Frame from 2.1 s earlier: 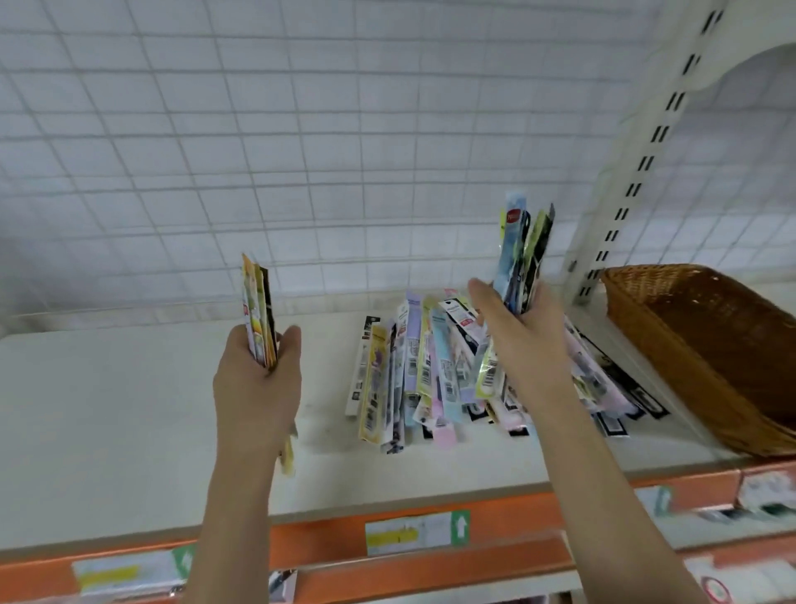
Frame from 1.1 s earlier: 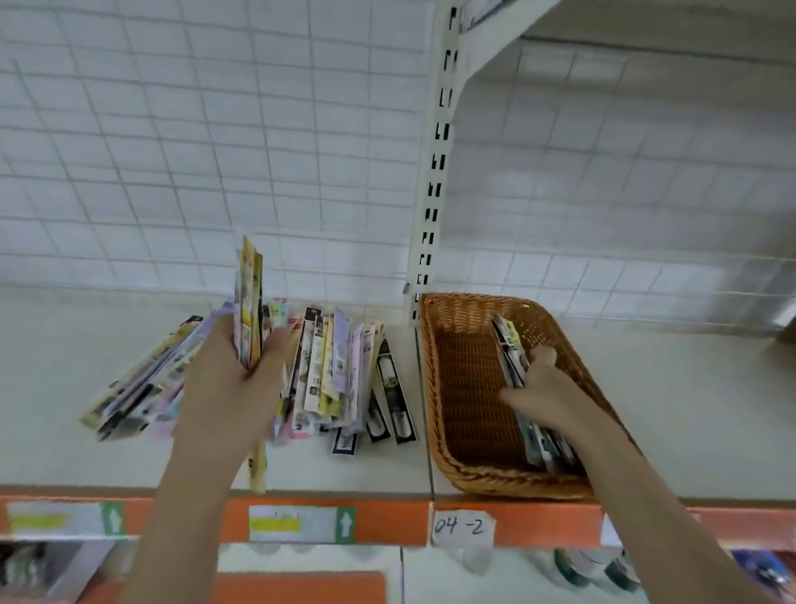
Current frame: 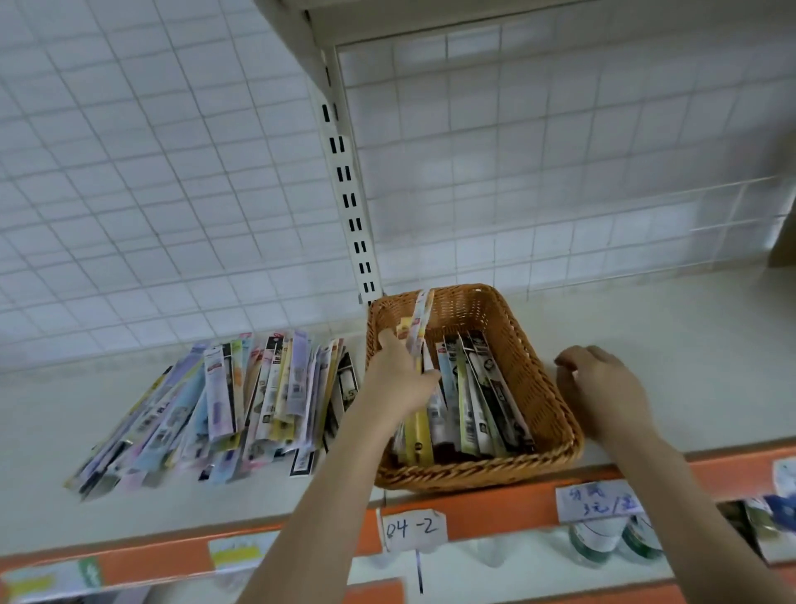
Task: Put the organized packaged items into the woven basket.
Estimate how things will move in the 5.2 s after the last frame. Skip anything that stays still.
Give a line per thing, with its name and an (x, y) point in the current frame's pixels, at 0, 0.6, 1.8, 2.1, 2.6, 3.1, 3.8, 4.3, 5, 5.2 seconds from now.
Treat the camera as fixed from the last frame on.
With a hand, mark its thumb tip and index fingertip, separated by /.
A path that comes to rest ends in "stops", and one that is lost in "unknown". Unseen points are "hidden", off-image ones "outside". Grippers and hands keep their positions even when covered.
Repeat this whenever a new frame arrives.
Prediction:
bunch of white, black and pastel refill packets: hidden hidden (116, 420) (128, 419) (145, 417) (152, 423) (139, 418) (116, 410) (89, 381) (92, 388)
bunch of cream, purple and blue refill packets: hidden hidden (312, 403) (317, 403) (300, 398) (279, 399) (300, 396) (291, 387) (288, 354) (287, 352)
left hand: (440, 364)/(403, 330) (398, 355)/(398, 346) (130, 391)/(139, 380) (133, 382)/(119, 393) (155, 394)/(131, 382) (187, 399)/(151, 396) (171, 395)/(153, 377) (132, 405)/(140, 388) (124, 359)/(111, 341) (130, 362)/(125, 351)
right hand: (566, 370)/(564, 364) (555, 330)/(546, 332) (301, 399)/(305, 401) (291, 386)/(312, 401) (260, 376)/(309, 394) (265, 382)/(274, 397) (269, 386)/(303, 372) (270, 374)/(291, 350) (269, 351)/(286, 308) (274, 348)/(280, 313)

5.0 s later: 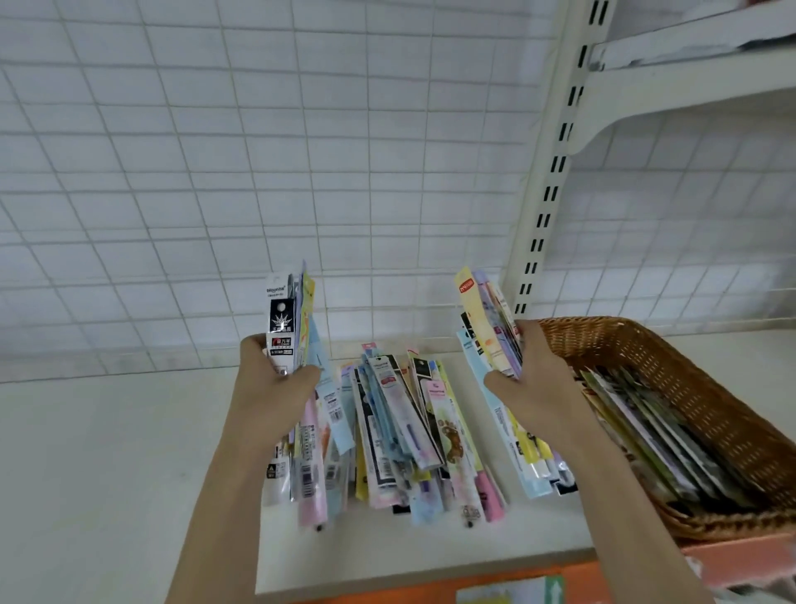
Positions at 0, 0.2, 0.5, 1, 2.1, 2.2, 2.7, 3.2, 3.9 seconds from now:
bunch of white, black and pastel refill packets: (298, 392) (313, 402) (342, 390) (436, 393) (529, 374) (561, 330) (615, 403) (621, 431) (622, 422)
bunch of cream, purple and blue refill packets: (507, 377) (519, 376) (539, 352) (668, 332) (671, 420) stops
left hand: (310, 367)/(292, 343) (332, 372)/(318, 358) (374, 364)/(357, 369) (451, 363)/(458, 359) (559, 325)/(536, 330) (595, 296)/(558, 292) (643, 389)/(587, 335) (641, 373)/(603, 356) (406, 418)/(394, 412)
right hand: (490, 373)/(498, 327) (502, 370)/(508, 333) (520, 344)/(524, 307) (654, 318)/(664, 286) (703, 358)/(690, 347) (747, 355)/(729, 348) (726, 406)/(717, 405) (732, 396)/(716, 391) (564, 371)/(550, 371)

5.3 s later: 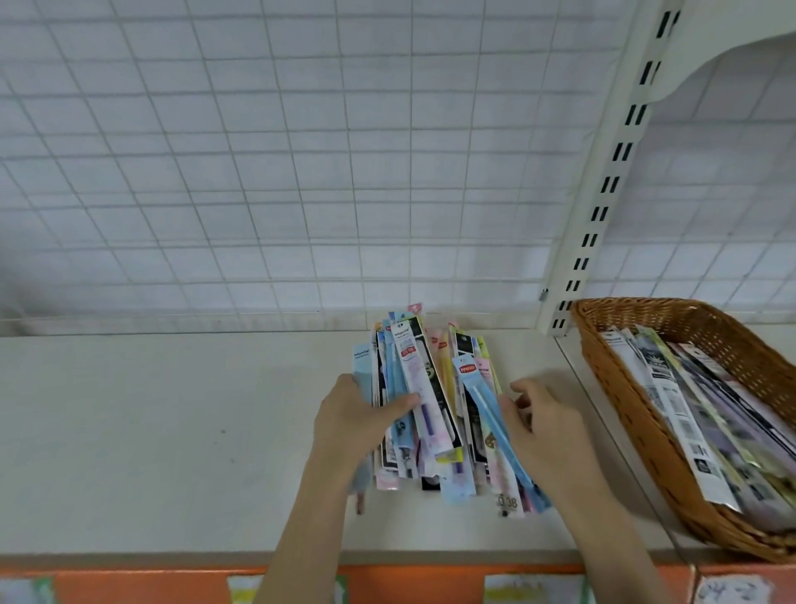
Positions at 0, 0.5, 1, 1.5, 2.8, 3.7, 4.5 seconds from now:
bunch of blue, black and yellow refill packets: (379, 405) (351, 409) (312, 413) (307, 417) (423, 362) (631, 367) (748, 424)
bunch of blue and pink refill packets: (495, 423) (489, 421) (474, 416) (461, 418) (787, 341) outside outside
left hand: (416, 393)/(377, 389) (368, 410)/(347, 382) (323, 421)/(311, 399) (329, 417)/(324, 409) (457, 337)/(452, 341) (684, 344)/(636, 318) (761, 390)/(700, 349)
right hand: (501, 395)/(509, 381) (476, 375)/(502, 366) (443, 396)/(463, 395) (447, 402)/(460, 398) (721, 305)/(743, 297) outside outside/(784, 400)

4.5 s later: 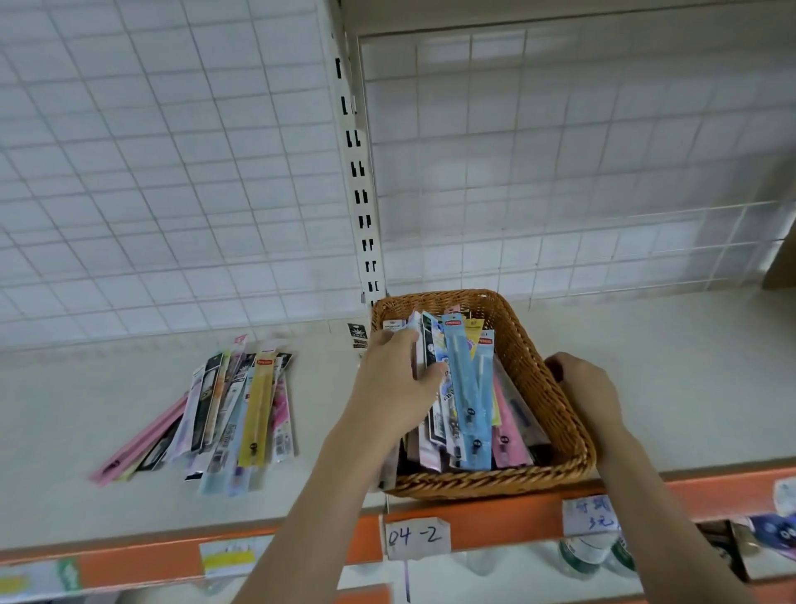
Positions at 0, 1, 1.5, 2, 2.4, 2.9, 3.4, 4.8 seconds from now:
bunch of blue, black and yellow refill packets: (448, 389) (462, 383) (430, 378) stops
bunch of black, lilac and blue refill packets: hidden (193, 412) (193, 412) (193, 412) (210, 408) (201, 410) (100, 403) (120, 377)
bunch of pink, black and yellow refill packets: hidden (249, 413) (249, 413) (249, 413) (249, 413) (249, 413) (222, 415) (308, 286)
left hand: (444, 357)/(420, 329) (449, 340)/(425, 326) (298, 388)/(304, 383) (97, 430)/(89, 427) (235, 392)/(172, 363) (221, 402)/(187, 394) (125, 393)/(119, 387) (150, 357)/(143, 344)
right hand: (549, 368)/(544, 369) (550, 356)/(543, 360) (435, 323)/(431, 335) (254, 393)/(256, 404) (293, 403)/(297, 403) (289, 395)/(296, 392) (201, 374)/(283, 367) (288, 246)/(299, 216)

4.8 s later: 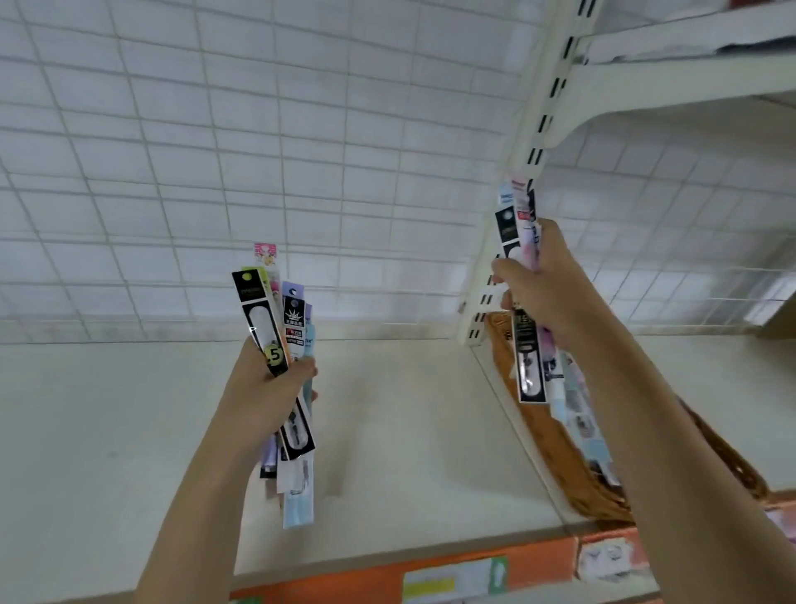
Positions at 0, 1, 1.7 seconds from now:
bunch of black, lilac and blue refill packets: (284, 380) (535, 402) (587, 386)
bunch of pink, black and yellow refill packets: (532, 305) (628, 409) (643, 412)
left hand: (311, 358)/(315, 343) (552, 375)/(541, 356) (603, 371)/(558, 332)
right hand: (499, 259)/(508, 230) (621, 372)/(606, 345) (682, 350)/(660, 351)

